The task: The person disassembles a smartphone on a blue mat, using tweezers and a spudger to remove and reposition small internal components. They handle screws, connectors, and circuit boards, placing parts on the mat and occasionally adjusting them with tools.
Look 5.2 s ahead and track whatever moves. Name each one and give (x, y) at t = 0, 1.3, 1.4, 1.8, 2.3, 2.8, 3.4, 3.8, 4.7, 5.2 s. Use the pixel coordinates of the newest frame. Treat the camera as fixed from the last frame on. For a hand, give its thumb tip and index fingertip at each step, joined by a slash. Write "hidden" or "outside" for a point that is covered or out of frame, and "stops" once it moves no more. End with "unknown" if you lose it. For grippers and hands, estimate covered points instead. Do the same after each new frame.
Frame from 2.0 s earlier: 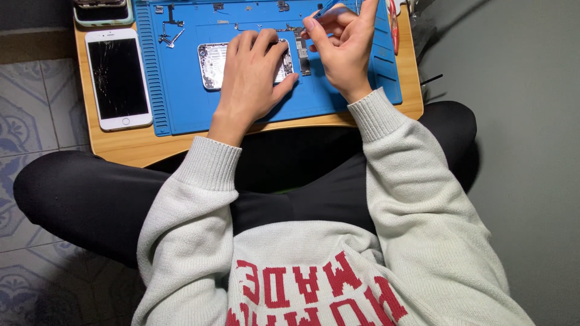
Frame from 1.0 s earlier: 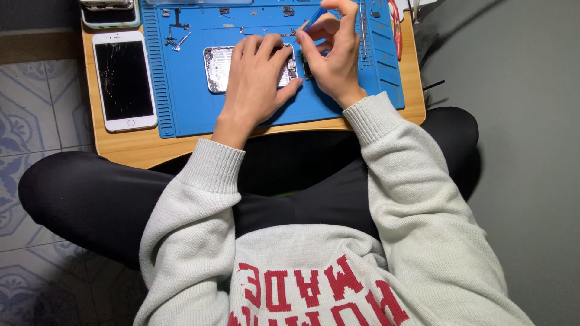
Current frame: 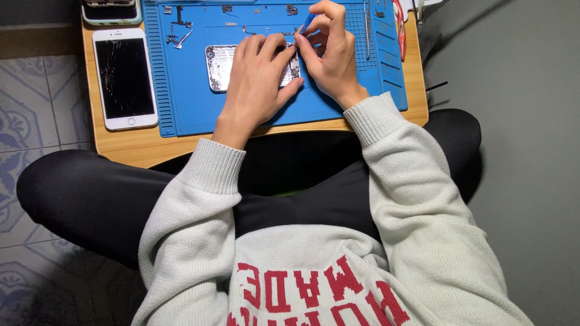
right hand: (297, 34)/(314, 8) (295, 39)/(311, 9) (295, 38)/(312, 8) (297, 31)/(315, 2) (295, 33)/(310, 6) (294, 34)/(307, 7) (295, 34)/(306, 8) (294, 34)/(305, 7) (293, 33)/(302, 4) (292, 26)/(300, 7)

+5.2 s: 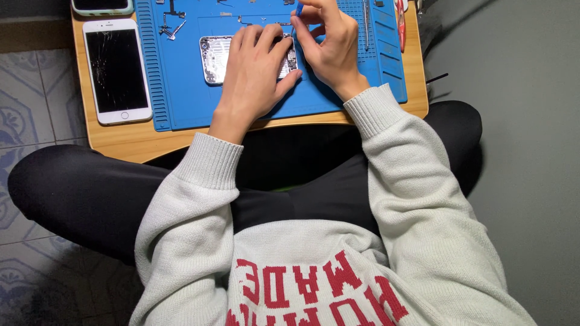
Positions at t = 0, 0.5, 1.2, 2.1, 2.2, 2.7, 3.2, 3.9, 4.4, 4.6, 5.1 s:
right hand: (290, 20)/(297, 0) (295, 8)/(301, 0) (293, 7)/(297, 0) (293, 5)/(299, 2) (293, 5)/(300, 3) (294, 6)/outside (292, 5)/(300, 4) (293, 5)/(302, 6) (298, 12)/(300, 7) (293, 13)/(302, 13) (289, 16)/(299, 5)

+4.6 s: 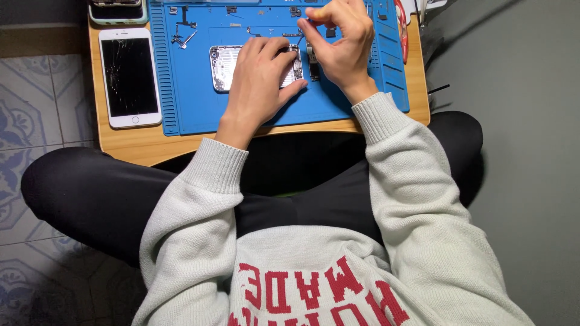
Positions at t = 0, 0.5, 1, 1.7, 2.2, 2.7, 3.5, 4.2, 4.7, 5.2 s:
blue precision screwdriver: (305, 18) (306, 20) (347, 10) (354, 9) (343, 14) (343, 14) (342, 15) (341, 21) (322, 35) (339, 30)
left hand: (302, 81)/(294, 56) (301, 80)/(293, 55) (301, 79)/(290, 45) (297, 78)/(290, 46) (297, 76)/(290, 43) (299, 77)/(291, 50) (296, 77)/(276, 61) (297, 59)/(288, 41) (288, 57)/(286, 54) (290, 56)/(287, 61)
right hand: (299, 20)/(308, 21) (295, 23)/(305, 13) (334, 5)/outside (346, 1)/(362, 0) (344, 1)/(359, 7) (345, 3)/(359, 8) (348, 4)/(364, 13) (331, 18)/(339, 13) (310, 41)/(322, 30) (334, 32)/(333, 26)

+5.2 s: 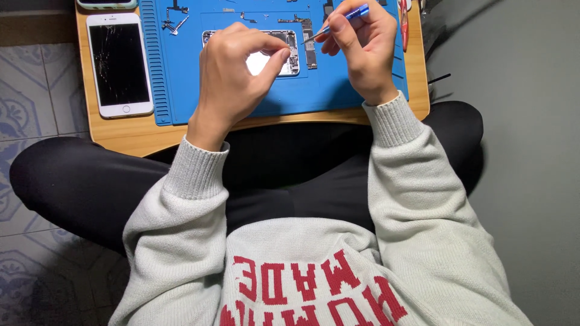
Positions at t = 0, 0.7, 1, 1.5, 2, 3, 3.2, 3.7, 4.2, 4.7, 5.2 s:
blue precision screwdriver: (337, 22) (341, 19) (341, 19) (310, 71) (304, 78) (339, 30) outside outside outside outside hidden
left hand: (287, 49)/(284, 54) (277, 99)/(279, 91) (275, 97)/(277, 91) (270, 105)/(269, 91) (269, 103)/(268, 92) (283, 60)/(284, 65) (278, 62)/(281, 65) (277, 57)/(278, 56) (275, 54)/(279, 47) (287, 61)/(284, 65) (289, 65)/(287, 70)
right hand: (332, 24)/(332, 18) (334, 20)/(333, 16) (334, 20)/(333, 16) (299, 74)/(303, 74) (292, 83)/(293, 80) (330, 32)/(327, 29) outside outside outside (359, 28)/(366, 22) (364, 24)/(359, 26)

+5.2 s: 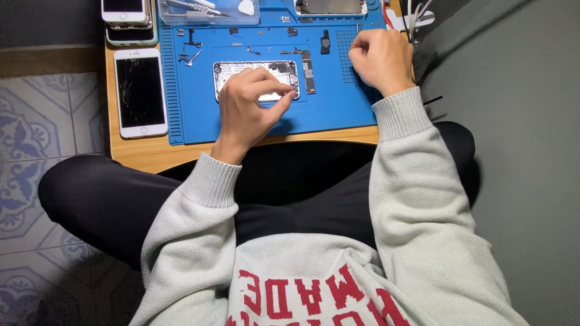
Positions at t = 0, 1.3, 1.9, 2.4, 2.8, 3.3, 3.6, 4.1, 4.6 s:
curved metal tweezers: (358, 31) (362, 42) (346, 40) (331, 50) (334, 51) (329, 69) (327, 70) (322, 74) (320, 75)
left hand: (292, 89)/(290, 94) (292, 88)/(289, 93) (291, 87)/(287, 89) (290, 84)/(285, 86) (287, 82)/(285, 80) (287, 78)/(283, 74) stops
right hand: (362, 49)/(358, 50) (350, 56)/(355, 52) (327, 48)/(327, 45) (314, 59)/(312, 56) (314, 61)/(314, 57) (306, 75)/(305, 66) (301, 78)/(301, 67) (297, 80)/(296, 71) (296, 80)/(294, 71)

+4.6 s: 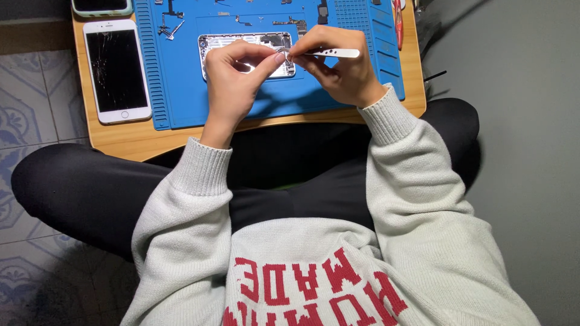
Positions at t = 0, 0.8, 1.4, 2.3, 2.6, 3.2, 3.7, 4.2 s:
curved metal tweezers: (321, 53) (332, 40) (334, 38) (335, 39) (335, 39) stops
left hand: (282, 58)/(277, 54) (277, 51)/(276, 47) (282, 53)/(281, 48) (278, 48)/(279, 46) (278, 48)/(282, 42) (286, 56)/(281, 52) (286, 56)/(281, 51) (288, 61)/(281, 55)
right hand: (294, 63)/(292, 53) (298, 47)/(302, 37) (300, 47)/(305, 34) (301, 47)/(306, 35) (302, 46)/(307, 34) (301, 47)/(307, 34) (302, 48)/(309, 34) (317, 48)/(318, 41)

